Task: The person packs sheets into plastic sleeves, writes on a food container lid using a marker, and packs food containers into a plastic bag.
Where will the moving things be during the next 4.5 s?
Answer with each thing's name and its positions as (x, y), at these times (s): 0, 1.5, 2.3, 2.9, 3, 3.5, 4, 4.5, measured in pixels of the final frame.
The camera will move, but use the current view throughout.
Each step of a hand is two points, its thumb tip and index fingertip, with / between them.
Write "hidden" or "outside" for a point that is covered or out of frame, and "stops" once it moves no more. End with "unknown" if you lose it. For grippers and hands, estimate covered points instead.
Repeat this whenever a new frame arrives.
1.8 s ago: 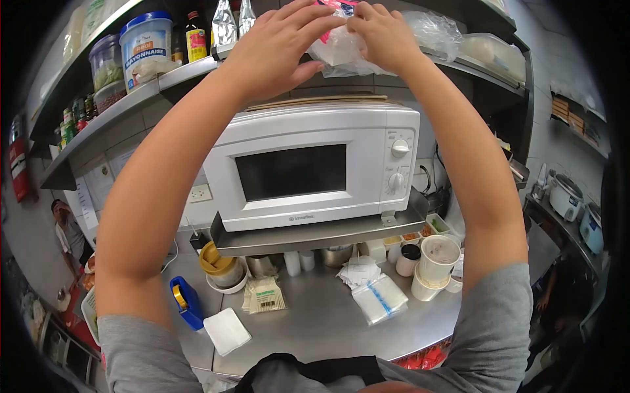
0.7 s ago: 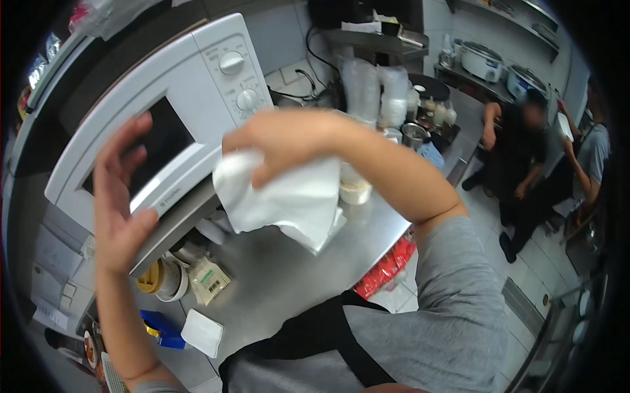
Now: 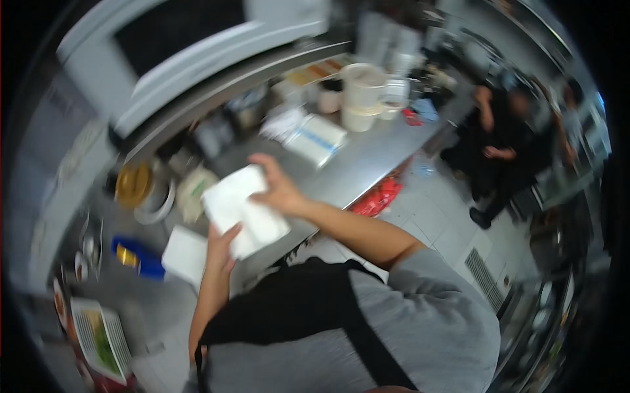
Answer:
stack of white paper napkins: (244, 211) (181, 258) (173, 248) stops
clear pack of cream disposable forks: (198, 189) (198, 189) (198, 189) (198, 182) (190, 174) (239, 178) (240, 175) (263, 208)
left hand: (241, 226)/(227, 204) (161, 262)/(153, 237) (201, 252)/(192, 234) (185, 200)/(189, 185) (178, 187)/(175, 177) (217, 189)/(216, 189) (223, 185)/(224, 187) (259, 174)/(258, 165)
right hand: (253, 197)/(253, 157) (195, 245)/(188, 233) (263, 238)/(259, 235) (270, 239)/(266, 234) (274, 233)/(269, 227) (277, 160)/(276, 159) (292, 158)/(286, 160) (291, 205)/(292, 202)

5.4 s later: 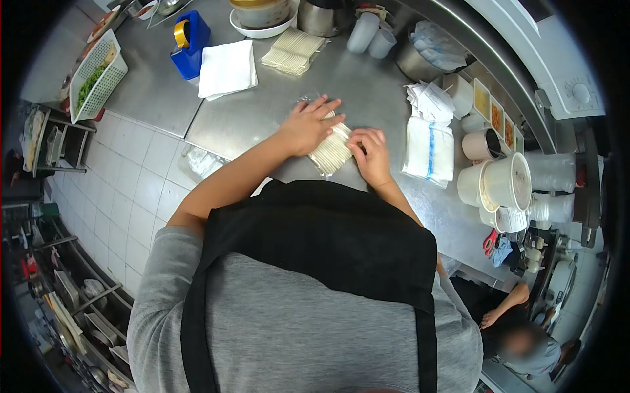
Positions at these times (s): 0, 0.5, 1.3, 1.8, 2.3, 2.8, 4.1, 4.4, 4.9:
clear pack of cream disposable forks: (327, 143) (326, 139) (322, 128) (332, 122) (333, 121) (334, 123) (331, 135) (333, 129) (330, 129)
left hand: (329, 133)/(343, 116) (327, 130)/(342, 112) (309, 123)/(320, 107) (328, 153)/(336, 139) (330, 139)/(332, 135) (335, 147)/(336, 137) (343, 148)/(341, 127) (334, 142)/(334, 120) (312, 158)/(315, 137)
right hand: (351, 145)/(355, 142) (345, 129)/(348, 125) (318, 159)/(320, 143) (348, 145)/(349, 141) (353, 149)/(356, 145) (359, 131)/(359, 135) (354, 131)/(354, 129) (378, 137)/(373, 131) (376, 158)/(373, 141)

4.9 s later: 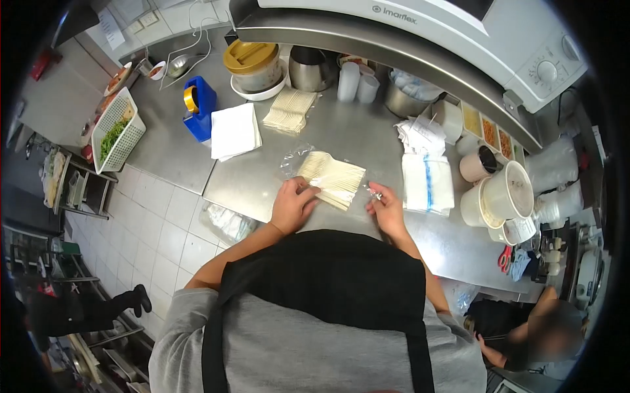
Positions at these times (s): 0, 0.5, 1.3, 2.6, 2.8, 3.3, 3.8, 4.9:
clear pack of cream disposable forks: (331, 179) (360, 148) (367, 135) stops
clear pack of cream disposable spoons: (290, 111) (290, 111) (294, 180) (316, 190) (320, 190) (336, 182) (338, 201) (324, 210)
left hand: (315, 207)/(315, 188) (330, 139)/(333, 119) (287, 198)/(283, 183) (277, 204)/(286, 189) (309, 204)/(315, 185) (331, 194)/(330, 171) (332, 212)/(342, 180) (333, 187)/(329, 185)
right hand: (374, 200)/(370, 184) (354, 192)/(362, 174) (364, 197)/(363, 186) (363, 212)/(364, 208) (332, 215)/(337, 190) (342, 207)/(347, 205) (346, 194)/(353, 182) (345, 193)/(346, 186)

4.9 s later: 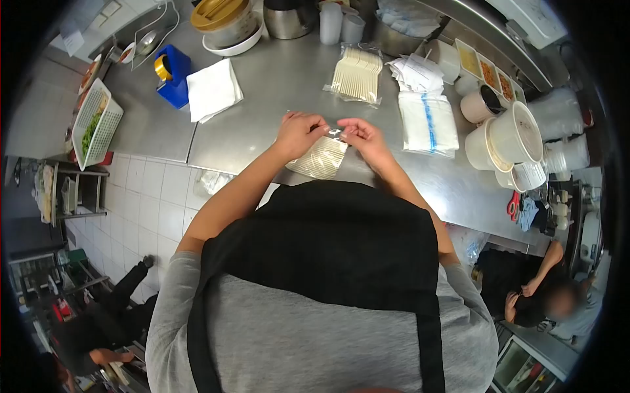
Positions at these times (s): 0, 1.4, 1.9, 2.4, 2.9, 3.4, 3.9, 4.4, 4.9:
clear pack of cream disposable spoons: (318, 155) (318, 154) (316, 162) (315, 160) (291, 170) stops
left hand: (326, 130)/(321, 129) (329, 128)/(325, 127) (321, 131)/(321, 133) (318, 136)/(317, 135) (406, 188)/(436, 159) unknown
right hand: (339, 135)/(340, 128) (343, 130)/(343, 126) (322, 133)/(326, 127) (325, 131)/(328, 128) (331, 88)/(285, 112) (358, 160)/(222, 134) (281, 199)/(255, 152) (280, 164)/(255, 117) (359, 92)/(357, 86)

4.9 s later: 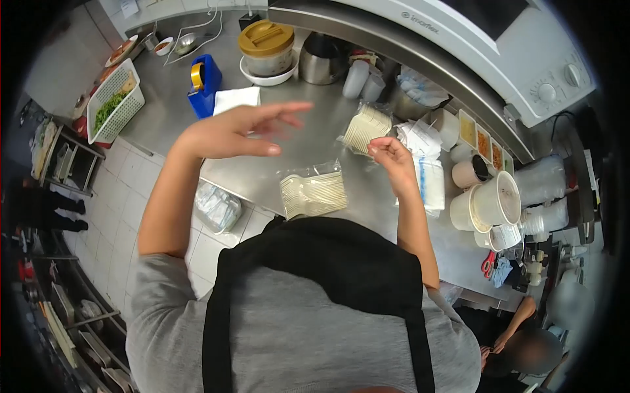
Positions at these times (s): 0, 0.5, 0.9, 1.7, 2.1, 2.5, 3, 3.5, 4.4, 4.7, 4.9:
clear pack of cream disposable spoons: (313, 192) (312, 195) (312, 195) (320, 200) (321, 196) (321, 192) (319, 185) (328, 183) (320, 154) (323, 148) (317, 127)
left hand: (276, 154)/(288, 121) (323, 167)/(317, 163) (323, 170)/(328, 168) (338, 175)/(334, 170) (336, 167)/(335, 171) (332, 163)/(330, 164) (333, 163)/(333, 157) (318, 181)/(327, 166) (334, 181)/(341, 158) (323, 158)/(336, 142) (318, 138)/(333, 128)
right hand: (371, 150)/(370, 144) (334, 171)/(336, 166) (328, 172)/(333, 165) (343, 166)/(344, 165) (345, 171)/(345, 169) (366, 170)/(370, 158) (354, 187)/(352, 181) (341, 189)/(338, 186) (344, 209)/(337, 198) (326, 211)/(316, 195) (325, 205)/(319, 189)

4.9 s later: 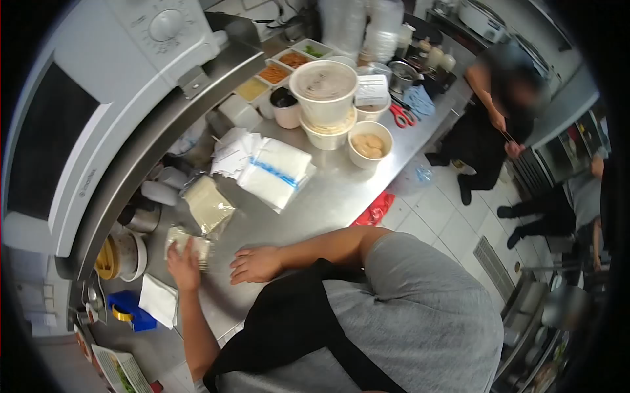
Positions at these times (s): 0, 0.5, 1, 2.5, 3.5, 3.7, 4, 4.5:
clear pack of cream disposable spoons: (188, 248) (168, 240) stops
squeeze bottle of brown sauce: (446, 65) (446, 65) (446, 65) (410, 124) (438, 121) (474, 67) (461, 55) (450, 62)
left hand: (195, 257)/(190, 240) (190, 256)/(177, 241) (202, 303)/(190, 297) (374, 174)/(341, 152) (371, 173)/(347, 155) (359, 169)/(339, 155) (340, 178)/(321, 177) (311, 207)/(295, 215)
right hand: (249, 282)/(233, 282) (249, 272)/(239, 270) (317, 285)/(314, 283) (425, 133)/(414, 116) (441, 119)/(422, 114) (477, 61)/(464, 54) (452, 57)/(455, 49) (478, 23)/(480, 6)

